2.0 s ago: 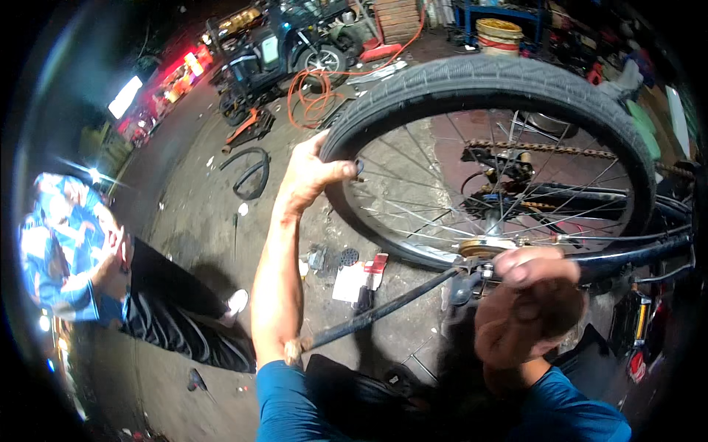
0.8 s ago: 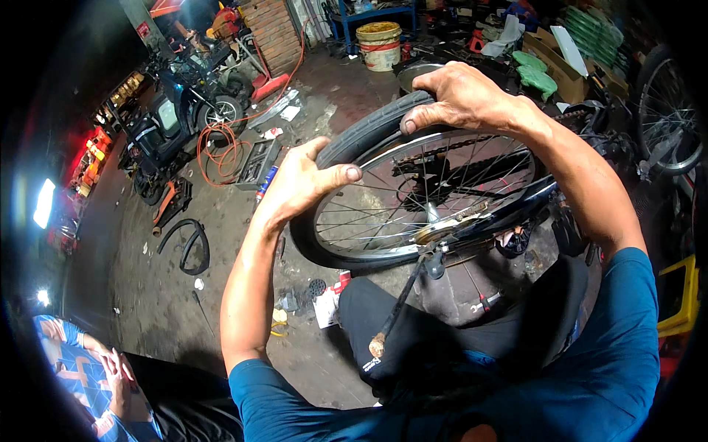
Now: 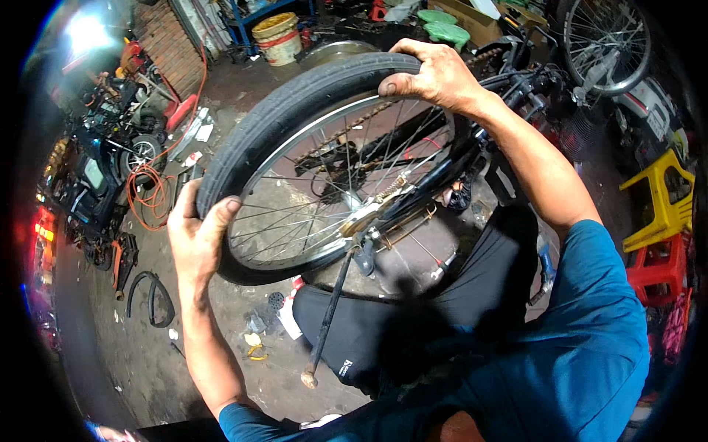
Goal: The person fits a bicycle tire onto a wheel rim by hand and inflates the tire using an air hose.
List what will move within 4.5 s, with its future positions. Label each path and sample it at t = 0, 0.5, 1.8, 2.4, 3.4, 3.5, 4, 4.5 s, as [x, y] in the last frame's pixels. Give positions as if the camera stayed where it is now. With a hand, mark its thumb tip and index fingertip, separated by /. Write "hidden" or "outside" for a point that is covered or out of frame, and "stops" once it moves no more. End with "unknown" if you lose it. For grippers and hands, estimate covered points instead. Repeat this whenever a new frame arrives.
bicycle rear wheel with grey tire: [341, 171] [325, 172] [320, 175] [319, 177] [314, 178] [313, 177] [299, 170] [297, 169]
left hand: [236, 200]/[221, 181] [243, 176]/[235, 154] [252, 205]/[236, 188] [252, 173]/[246, 165] [246, 217]/[220, 203] [240, 214]/[223, 204] [237, 208]/[232, 203] [240, 209]/[233, 206]
right hand: [383, 93]/[395, 57] [375, 87]/[381, 37] [355, 118]/[355, 72] [338, 115]/[340, 71] [379, 95]/[386, 66] [379, 96]/[388, 66] [387, 94]/[398, 71] [392, 95]/[403, 70]

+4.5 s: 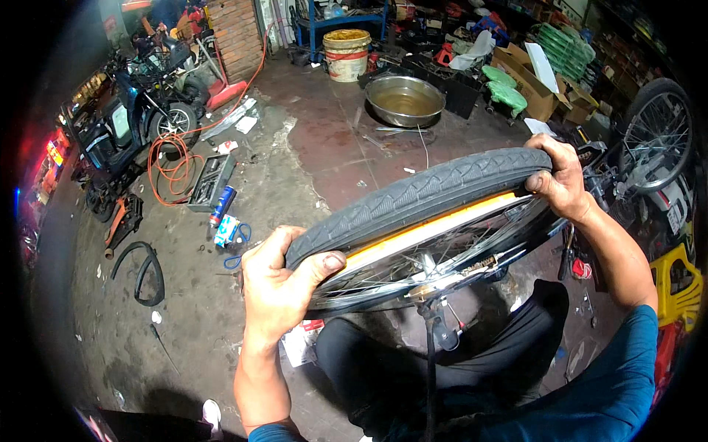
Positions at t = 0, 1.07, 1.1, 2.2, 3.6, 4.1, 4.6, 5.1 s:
bicycle rear wheel with grey tire: [420, 230] [416, 239] [417, 238] [410, 260] [409, 257] [418, 251] [414, 249] [425, 257]
left hand: [338, 256]/[320, 244] [331, 285]/[298, 252] [329, 285]/[296, 254] [335, 242]/[326, 221] [324, 284]/[293, 256] [340, 273]/[308, 233] [303, 261]/[292, 250] [339, 261]/[302, 236]
right hand: [530, 185]/[529, 155] [552, 176]/[540, 147] [552, 175]/[540, 148] [419, 216]/[436, 158] [494, 195]/[498, 142] [535, 179]/[532, 140] [549, 175]/[541, 150] [465, 206]/[472, 145]

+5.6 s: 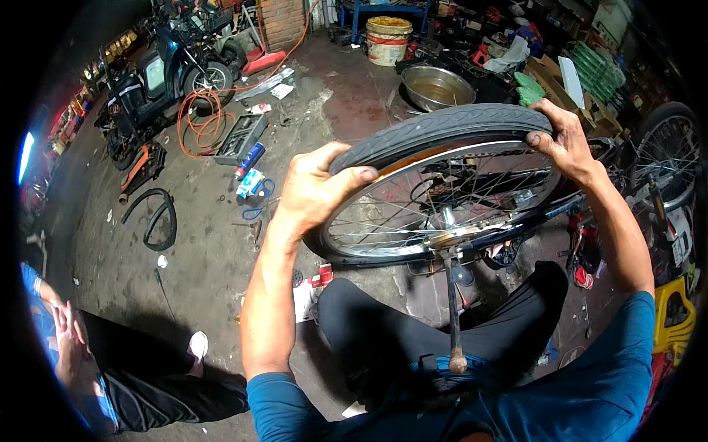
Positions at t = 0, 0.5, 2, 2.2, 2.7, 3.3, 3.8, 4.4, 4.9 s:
left hand: [369, 174]/[363, 157] [348, 205]/[324, 178] [338, 198]/[324, 178] [326, 223]/[312, 204] [326, 215]/[315, 195] [286, 222]/[292, 213] [337, 253]/[330, 232] [330, 241]/[324, 225] [329, 250]/[322, 230]
right hand: [528, 140]/[531, 114] [512, 140]/[518, 106] [563, 143]/[562, 122] [570, 152]/[566, 127] [539, 140]/[541, 108] [560, 141]/[564, 117] [377, 273]/[376, 262] [361, 249]/[363, 236] [347, 246]/[345, 236]

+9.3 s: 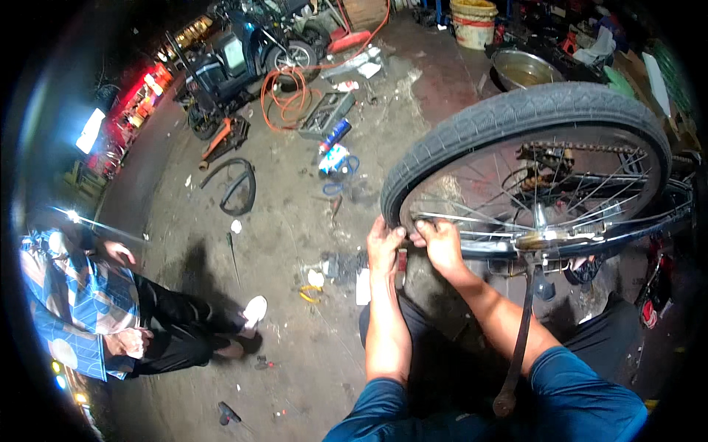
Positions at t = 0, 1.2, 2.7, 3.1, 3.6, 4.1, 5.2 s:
bicycle rear wheel with grey tire: [527, 175] [510, 177] [537, 214] stops
left hand: [407, 231]/[399, 212] [402, 230]/[395, 204] outside outside outside [254, 383]/[253, 370] [238, 139]/[238, 145]
right hand: [420, 224]/[416, 229] [449, 310]/[448, 307] outside outside outside [359, 438]/[361, 437] [307, 107]/[316, 111]

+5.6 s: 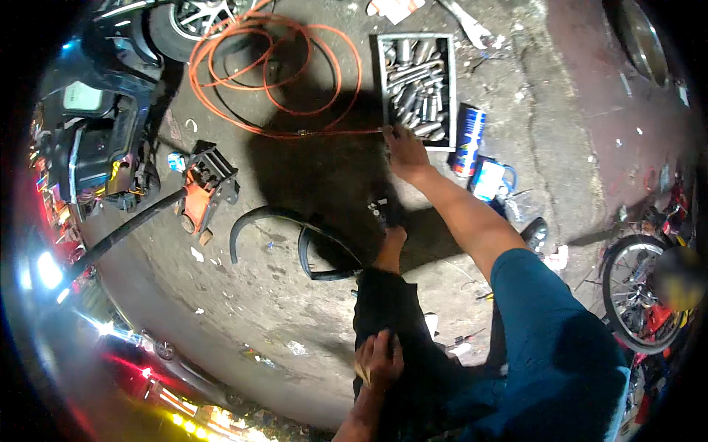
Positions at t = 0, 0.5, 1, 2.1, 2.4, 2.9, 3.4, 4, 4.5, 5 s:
bicycle rear wheel with grey tire: [644, 293] [644, 293] [644, 293] [644, 293] [644, 293] [644, 293] [637, 306] [632, 309] stops
orange air hose: [274, 75] [286, 64] [461, 207] [644, 308] [647, 261] [644, 210] [616, 237] [622, 249] [626, 239] [605, 253]
left hand: [394, 338]/[388, 332] [366, 308]/[358, 295] [495, 367]/[482, 352] unknown
right hand: [388, 151]/[388, 126] [395, 214]/[398, 213] [547, 433]/[555, 419] [607, 368]/[602, 355] [592, 328]/[584, 324] [596, 287]/[584, 298] [594, 298]/[588, 310] [590, 300]/[587, 307] [589, 291]/[583, 299] [589, 288]/[586, 296]

